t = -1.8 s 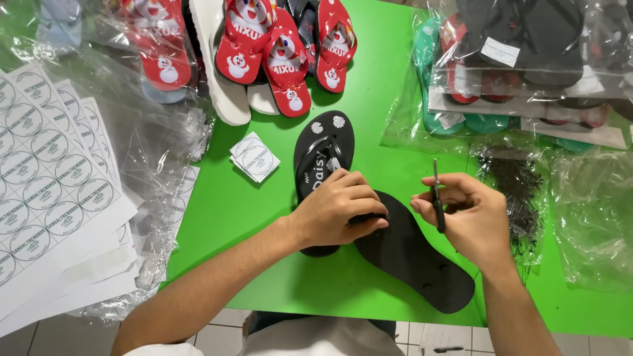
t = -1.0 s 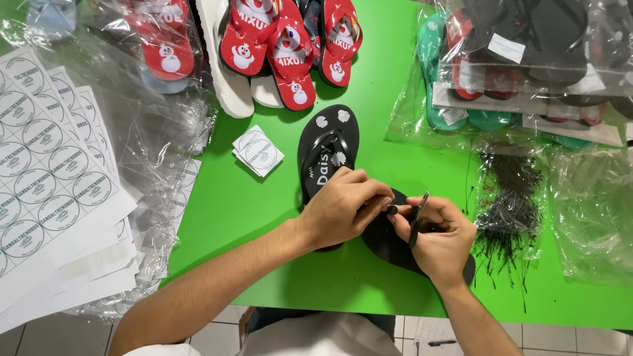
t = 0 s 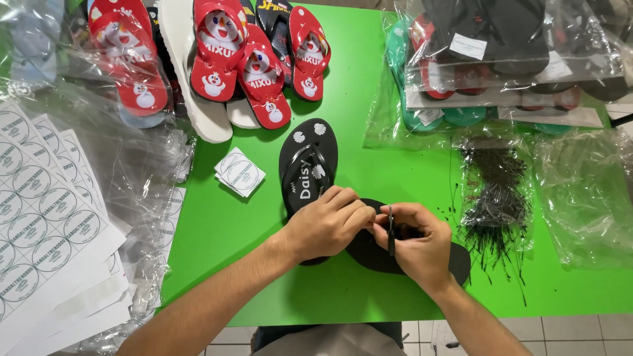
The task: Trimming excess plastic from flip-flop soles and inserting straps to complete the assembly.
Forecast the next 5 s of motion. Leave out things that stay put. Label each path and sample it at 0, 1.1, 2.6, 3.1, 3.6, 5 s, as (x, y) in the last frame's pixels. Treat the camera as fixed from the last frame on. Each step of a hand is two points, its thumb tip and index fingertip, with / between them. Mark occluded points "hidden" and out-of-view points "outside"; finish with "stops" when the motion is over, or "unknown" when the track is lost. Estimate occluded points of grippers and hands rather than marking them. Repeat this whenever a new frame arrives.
black flip-flop with ribbed sole: (402, 249) (397, 251) (385, 240) (385, 238) (385, 234) (380, 246)
black-handled scissors: (391, 231) (401, 221) (385, 248) (384, 248) (388, 243) (422, 250)
left hand: (373, 219)/(366, 215) (365, 219)/(364, 212) (371, 218)/(348, 218) (372, 217)/(358, 214) (369, 212)/(352, 214) (364, 215)/(366, 189)
right hand: (366, 223)/(379, 209) (379, 230)/(393, 213) (367, 264)/(387, 251) (366, 264)/(387, 253) (373, 264)/(389, 249) (396, 264)/(417, 236)

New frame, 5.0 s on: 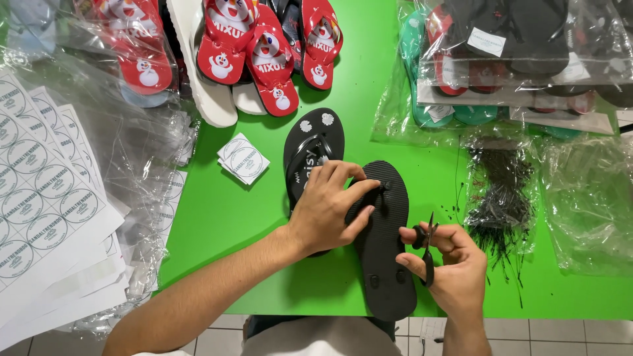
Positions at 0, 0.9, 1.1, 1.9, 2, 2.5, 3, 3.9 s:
black flip-flop with ribbed sole: (386, 240) (365, 248) (361, 250) (353, 259) (356, 260) (364, 232) (350, 222) (348, 220)
black-handled scissors: (427, 247) (398, 264) (395, 265) (400, 318) (417, 322) (440, 301) (406, 263) (406, 264)
left hand: (371, 208)/(374, 182) (392, 202)/(385, 191) (392, 202)/(392, 197) (402, 224)/(395, 218) (404, 229)/(397, 225) (414, 248)/(412, 244) (396, 225)/(398, 221) (398, 230)/(378, 230)
right hand: (400, 259)/(422, 233) (372, 271)/(390, 257) (368, 274)/(388, 258) (376, 332)/(380, 300) (395, 341)/(398, 305) (419, 321)/(424, 292) (386, 275)/(404, 265) (388, 278)/(404, 267)

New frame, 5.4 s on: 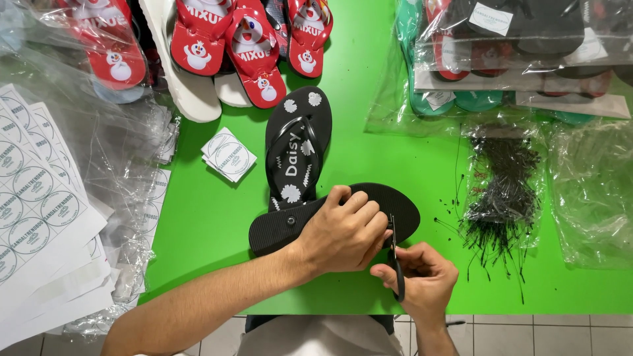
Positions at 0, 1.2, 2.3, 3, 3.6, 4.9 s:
black flip-flop with ribbed sole: (334, 220) (335, 220) (334, 221) (335, 220) (333, 220) (344, 240)
black-handled scissors: (396, 257) (395, 256) (395, 257) (399, 257) (399, 255) (430, 249)
left hand: (389, 229)/(369, 230) (388, 228)/(368, 230) (387, 228)/(367, 232) (388, 227)/(367, 230) (389, 229)/(369, 231) (365, 206)/(369, 199)
right hand: (375, 272)/(394, 261) (374, 275)/(398, 264) (373, 275)/(396, 263) (377, 274)/(399, 261) (375, 268)/(399, 256) (399, 249)/(440, 234)

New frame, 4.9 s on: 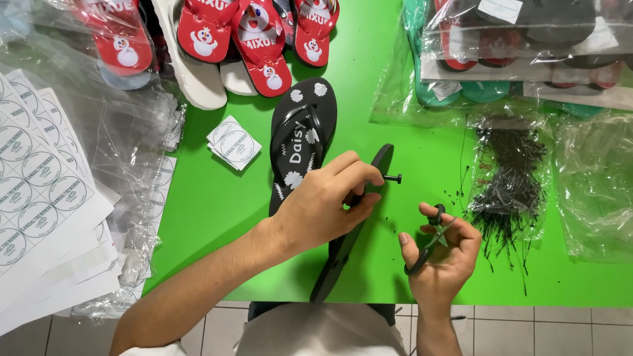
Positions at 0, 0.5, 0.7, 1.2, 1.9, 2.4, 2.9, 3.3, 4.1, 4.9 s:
black flip-flop with ribbed sole: (350, 225) (358, 216) (379, 193) (391, 190) (423, 178) (421, 173) (419, 168) (423, 176) (431, 187) (438, 184)
black-handled scissors: (435, 237) (431, 238) (440, 238) (445, 258) (446, 266) (438, 254) (427, 251) (435, 242) (440, 235) (439, 251)
left hand: (371, 192)/(376, 185) (373, 178)/(371, 166) (361, 156)/(349, 139) (370, 168)/(352, 133) (403, 227)/(395, 162) (397, 227)/(388, 173) (392, 214)/(391, 173) (389, 220)/(391, 187) (390, 229)/(387, 202) (389, 230)/(390, 203)
right hand: (404, 237)/(446, 222) (400, 238)/(439, 220) (408, 243)/(438, 221) (407, 256)/(442, 241) (409, 255)/(452, 249) (408, 251)/(437, 232) (410, 263)/(434, 247) (450, 240)/(448, 235) (452, 223)/(458, 227) (437, 253)/(456, 254)

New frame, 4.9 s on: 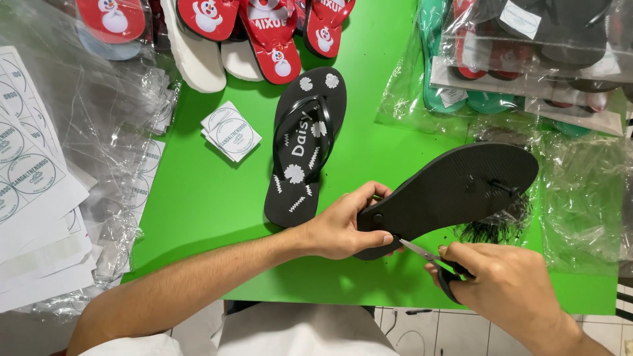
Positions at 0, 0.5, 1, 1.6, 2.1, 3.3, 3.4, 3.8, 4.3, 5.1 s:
black-handled scissors: (435, 260) (437, 264) (429, 264) (422, 265) stops
right hand: (433, 261)/(451, 264) (427, 274)/(452, 272) (420, 277)/(441, 273) (412, 274)/(438, 280) (411, 274)/(435, 274) (415, 263)/(437, 271) (415, 265)/(438, 272) (412, 275)/(430, 270) (413, 269)/(435, 272) (410, 280)/(429, 272)

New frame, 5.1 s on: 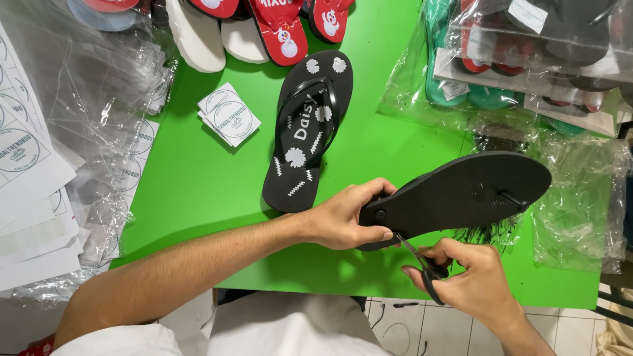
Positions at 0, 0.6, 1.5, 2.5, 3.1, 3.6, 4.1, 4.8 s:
black flip-flop with ribbed sole: (453, 198) (453, 204) (435, 161) (408, 135) (408, 131) (406, 135) (419, 143) (396, 125)
black-handled scissors: (421, 260) (419, 260) (427, 242) (408, 211) (419, 215) (436, 211) (439, 218) (417, 218)
left hand: (392, 235)/(397, 209) (383, 235)/(394, 211) (390, 213)/(388, 185) (383, 208)/(384, 174) (378, 202)/(381, 164) (371, 201)/(376, 163) (382, 204)/(385, 168) (392, 183)/(377, 155)
right hand: (407, 272)/(425, 265) (414, 273)/(431, 268) (414, 242)/(432, 240) (425, 203)/(411, 191) (403, 210)/(412, 200) (409, 205)/(434, 196) (410, 205)/(433, 198) (397, 232)/(419, 217)

